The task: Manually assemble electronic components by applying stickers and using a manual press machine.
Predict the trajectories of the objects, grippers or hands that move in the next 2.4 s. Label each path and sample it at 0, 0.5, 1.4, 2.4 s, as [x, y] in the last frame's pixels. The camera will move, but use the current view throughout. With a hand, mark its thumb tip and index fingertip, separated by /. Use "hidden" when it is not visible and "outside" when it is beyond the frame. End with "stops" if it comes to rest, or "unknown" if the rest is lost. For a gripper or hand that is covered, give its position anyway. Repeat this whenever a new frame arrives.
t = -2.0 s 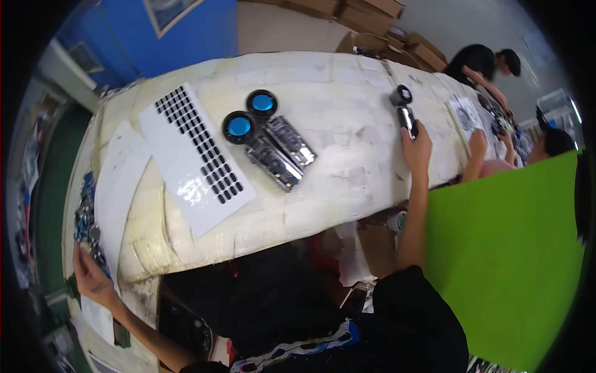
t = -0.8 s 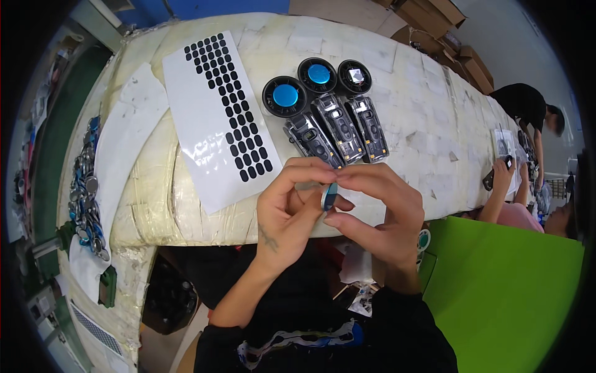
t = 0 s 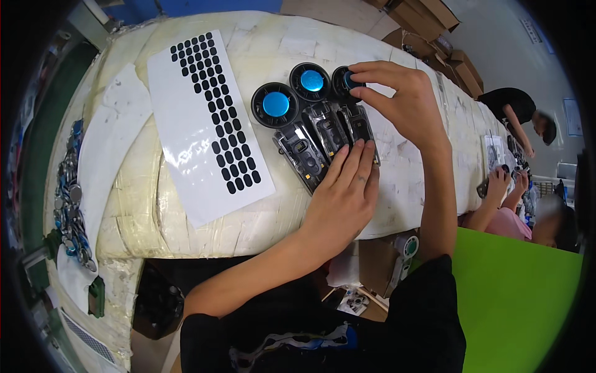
handheld mini fan with clear body: [292, 140] [292, 140] [297, 131] [160, 188]
right hand: [360, 91]/[358, 77] [357, 95]/[356, 87] [376, 135]/[379, 115] [164, 153]/[134, 113]

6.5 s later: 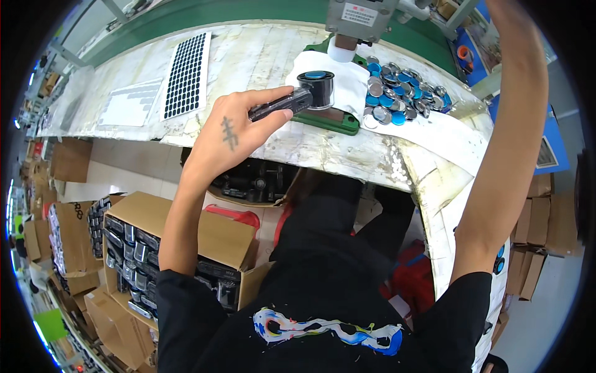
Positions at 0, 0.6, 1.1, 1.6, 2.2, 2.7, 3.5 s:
handheld mini fan with clear body: [294, 99] [272, 88] [291, 38] [291, 52] stops
handheld mini fan with clear body: hidden hidden hidden [493, 258] [487, 259] [428, 175] [416, 193]
round blue metal cap: hidden hidden hidden hidden hidden [453, 202] [445, 185]
left hand: [288, 114]/[288, 93] [264, 104]/[264, 83] [294, 53]/[289, 42] [302, 83]/[307, 77] [461, 264]/[478, 251] [420, 228]/[428, 174] [407, 229]/[415, 188]

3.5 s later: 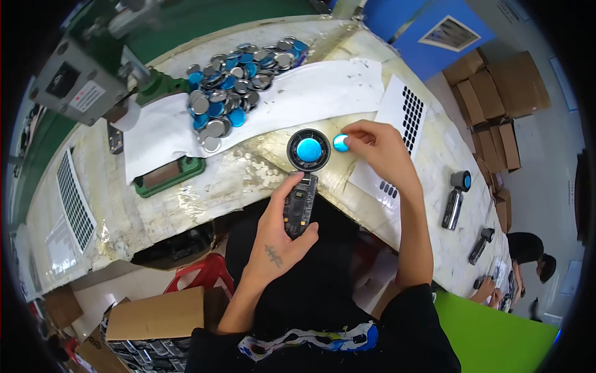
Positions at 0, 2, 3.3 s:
handheld mini fan with clear body: [303, 183] [148, 146] [88, 148]
round blue metal cap: [342, 143] hidden [322, 160]
left hand: [315, 227]/[299, 177] [170, 169]/[143, 142] [87, 154]/[80, 150]

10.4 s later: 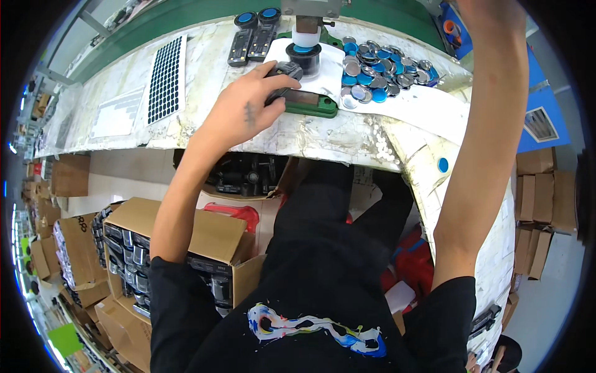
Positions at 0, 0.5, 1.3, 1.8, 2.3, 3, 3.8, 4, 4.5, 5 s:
handheld mini fan with clear body: [290, 69] [276, 95] [229, 33] hidden hidden hidden hidden hidden hidden hidden
handheld mini fan with clear body: [485, 315] [485, 315] [485, 315] [485, 315] [486, 306] [484, 228] [479, 230] stops
handheld mini fan with clear body: hidden hidden hidden [485, 331] [490, 315] [503, 235] stops
round blue metal cap: [304, 48] [295, 71] [230, 19] hidden hidden hidden hidden hidden hidden hidden
round blue metal cap: [443, 165] [443, 165] [443, 165] [443, 165] [443, 165] [443, 165] [490, 190] [503, 217] [496, 215] [494, 216]
round blue metal cap: hidden hidden hidden hidden hidden hidden [380, 72] [383, 73] [403, 110] [441, 181]
left hand: [278, 99]/[293, 84] [257, 127]/[274, 112] [238, 38]/[238, 31] [210, 28]/[206, 20] [390, 152]/[401, 134] [435, 177]/[454, 153] [392, 79]/[385, 67] [392, 77]/[391, 62] [415, 116]/[417, 94] [444, 185]/[449, 161]

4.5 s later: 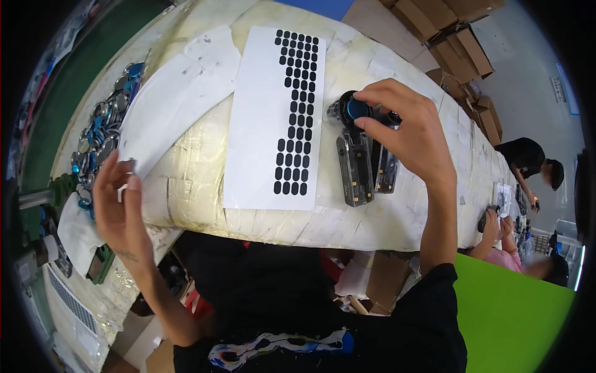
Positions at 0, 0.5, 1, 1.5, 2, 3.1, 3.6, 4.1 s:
handheld mini fan with clear body: [354, 149] [354, 149] [354, 149] [354, 149] [354, 149] [354, 149] [354, 149] [361, 135]
round blue metal cap: [129, 169] [222, 182] [291, 194] [327, 203] [405, 103] [394, 103] [400, 108] [400, 108]
left hand: [125, 182]/[107, 157] [216, 199]/[200, 157] [282, 215]/[270, 161] [314, 212]/[313, 161] [328, 219]/[327, 175] [297, 223]/[293, 177] [303, 230]/[299, 183] [378, 189]/[363, 145]
right hand: [365, 119]/[360, 98] [366, 121]/[361, 101] [362, 115]/[357, 101] [342, 217]/[335, 189] [407, 112]/[406, 93] [401, 110]/[394, 91] [423, 111]/[424, 96] [380, 152]/[375, 139]

